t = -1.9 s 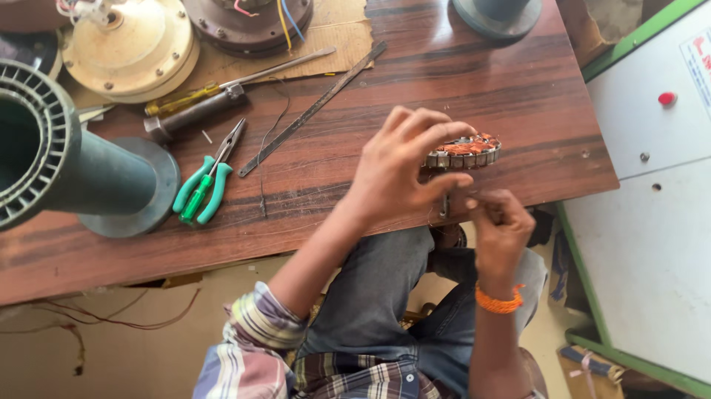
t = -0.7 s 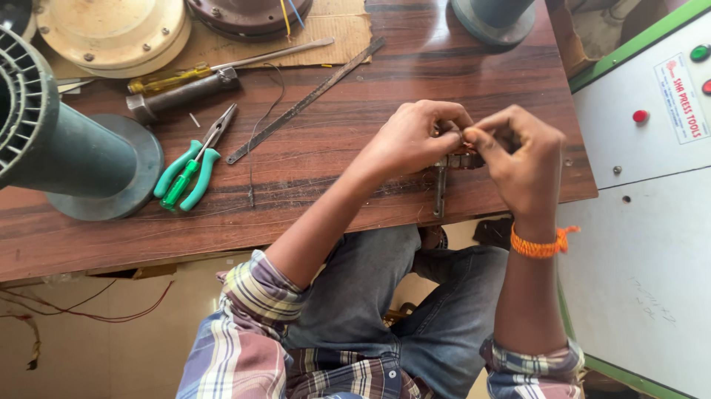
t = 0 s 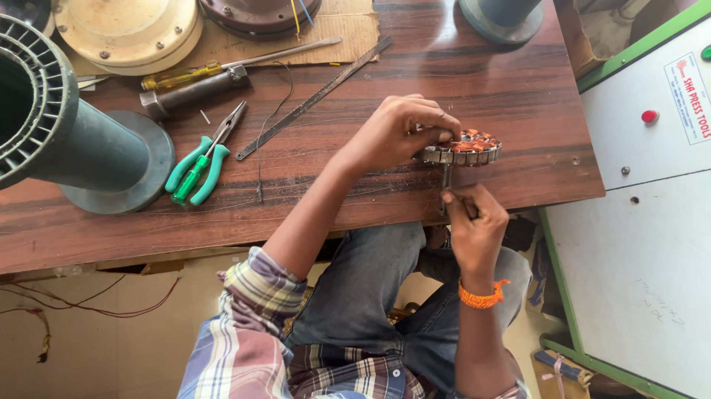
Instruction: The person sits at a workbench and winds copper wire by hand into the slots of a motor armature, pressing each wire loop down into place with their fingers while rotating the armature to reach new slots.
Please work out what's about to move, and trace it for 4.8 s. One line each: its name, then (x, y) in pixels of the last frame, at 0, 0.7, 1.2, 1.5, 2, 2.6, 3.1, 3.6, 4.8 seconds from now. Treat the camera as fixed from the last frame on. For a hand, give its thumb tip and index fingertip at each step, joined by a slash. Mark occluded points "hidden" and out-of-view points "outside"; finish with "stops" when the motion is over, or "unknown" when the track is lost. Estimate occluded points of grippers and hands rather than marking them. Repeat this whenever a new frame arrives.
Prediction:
left hand: (453, 138)/(467, 127) (458, 170)/(468, 140) (482, 177)/(473, 137) (477, 131)/(475, 122) (452, 138)/(464, 127) (465, 166)/(469, 137) (472, 171)/(474, 136) (471, 136)/(478, 130) (478, 172)/(483, 137)
right hand: (446, 193)/(451, 196) (501, 141)/(510, 141) (479, 114)/(484, 114) (493, 111)/(501, 110) (451, 170)/(459, 172) (511, 173)/(515, 177) (485, 120)/(490, 124) (484, 131)/(494, 136) (523, 171)/(529, 173)

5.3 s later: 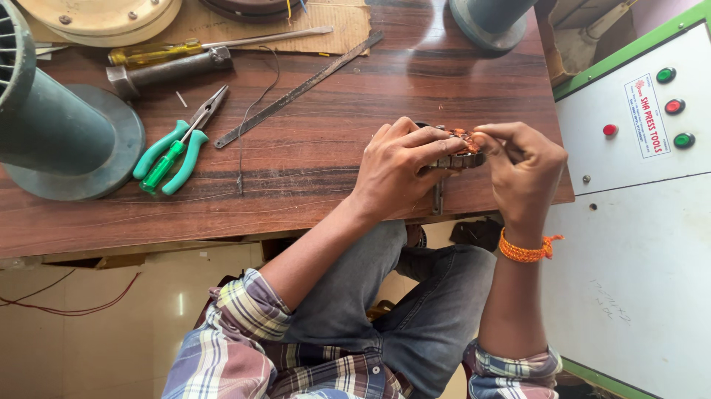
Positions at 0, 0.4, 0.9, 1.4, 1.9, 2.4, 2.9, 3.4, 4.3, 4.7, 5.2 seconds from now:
left hand: (452, 173)/(465, 142) (462, 147)/(447, 136) (441, 147)/(453, 139) (457, 176)/(456, 139) (456, 176)/(458, 142) (460, 175)/(463, 143) (462, 176)/(466, 144) (464, 174)/(469, 143) (445, 142)/(455, 129) (452, 138)/(467, 127) (460, 172)/(468, 138)
right hand: (475, 132)/(483, 129) (464, 107)/(473, 105) (442, 173)/(454, 173) (457, 196)/(462, 199) (491, 133)/(502, 133) (489, 131)/(497, 135) (499, 150)/(511, 162) (473, 115)/(482, 118) (453, 169)/(461, 167) (440, 191)/(443, 193) (515, 167)/(523, 171)

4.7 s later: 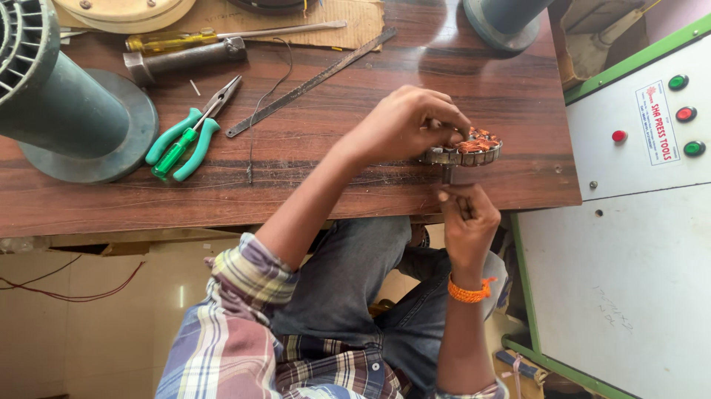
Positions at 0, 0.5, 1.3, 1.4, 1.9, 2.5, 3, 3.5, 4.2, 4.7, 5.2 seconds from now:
left hand: (460, 138)/(476, 128) (467, 173)/(476, 139) (478, 155)/(449, 145) (475, 137)/(450, 133) (447, 147)/(460, 135) (463, 175)/(470, 143) (464, 175)/(473, 145) (488, 146)/(454, 143) (447, 144)/(457, 132) (444, 144)/(455, 130) (459, 171)/(470, 136)
right hand: (445, 192)/(448, 194) (521, 169)/(530, 174) (476, 118)/(481, 114) (475, 112)/(482, 111) (458, 171)/(466, 172) (476, 191)/(478, 194) (494, 140)/(502, 141) (487, 126)/(494, 123) (473, 175)/(474, 172) (450, 173)/(456, 173) (453, 195)/(457, 196)

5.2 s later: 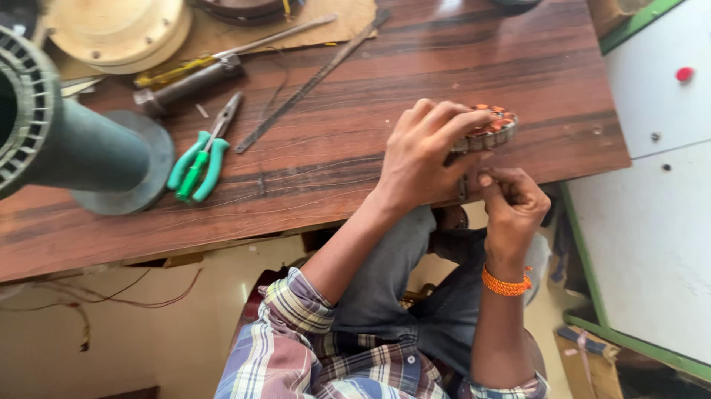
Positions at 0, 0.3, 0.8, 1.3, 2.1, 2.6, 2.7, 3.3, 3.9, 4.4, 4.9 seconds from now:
left hand: (482, 152)/(488, 113) (484, 159)/(488, 119) (491, 154)/(495, 115) (506, 125)/(488, 119) (470, 123)/(484, 107) (486, 151)/(493, 117) (481, 154)/(492, 119) (503, 134)/(470, 124) (472, 126)/(483, 114) (496, 153)/(504, 112) (476, 152)/(489, 114)
right hand: (482, 176)/(487, 177) (537, 157)/(547, 158) (508, 93)/(512, 95) (498, 85)/(508, 80) (468, 166)/(472, 170) (540, 140)/(548, 147) (535, 137)/(546, 144) (498, 81)/(517, 83) (484, 155)/(494, 158) (504, 160)/(507, 166) (503, 118)/(517, 116)

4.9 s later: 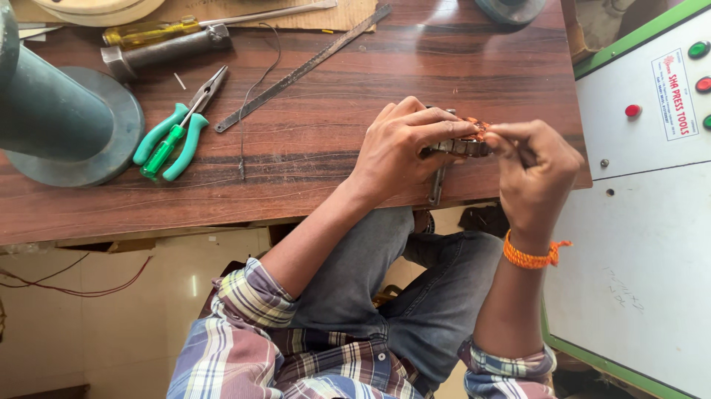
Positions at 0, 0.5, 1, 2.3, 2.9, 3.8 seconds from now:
left hand: (458, 161)/(475, 125) (487, 125)/(472, 108) (453, 129)/(467, 119) (478, 164)/(479, 127) (432, 113)/(444, 118) (452, 124)/(455, 127)
right hand: (487, 130)/(500, 130) (483, 96)/(499, 97) (450, 162)/(459, 162) (483, 107)/(489, 105) (490, 145)/(496, 153) (444, 188)/(445, 195)

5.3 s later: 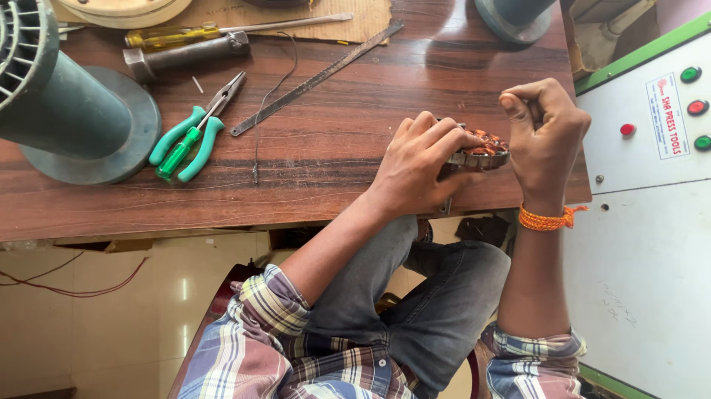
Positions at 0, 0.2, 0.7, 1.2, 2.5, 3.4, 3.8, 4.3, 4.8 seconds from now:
left hand: (473, 179)/(475, 142) (504, 146)/(473, 131) (464, 143)/(476, 133) (459, 138)/(470, 127) (495, 146)/(462, 135) (477, 177)/(485, 133) (477, 174)/(496, 143) (490, 176)/(482, 144) (471, 136)/(480, 128)
right hand: (502, 92)/(513, 102) (498, 97)/(507, 99) (465, 167)/(476, 168) (440, 175)/(445, 178) (487, 111)/(497, 109) (459, 195)/(462, 201) (529, 168)/(533, 171) (496, 122)/(500, 118) (495, 141)/(505, 148)

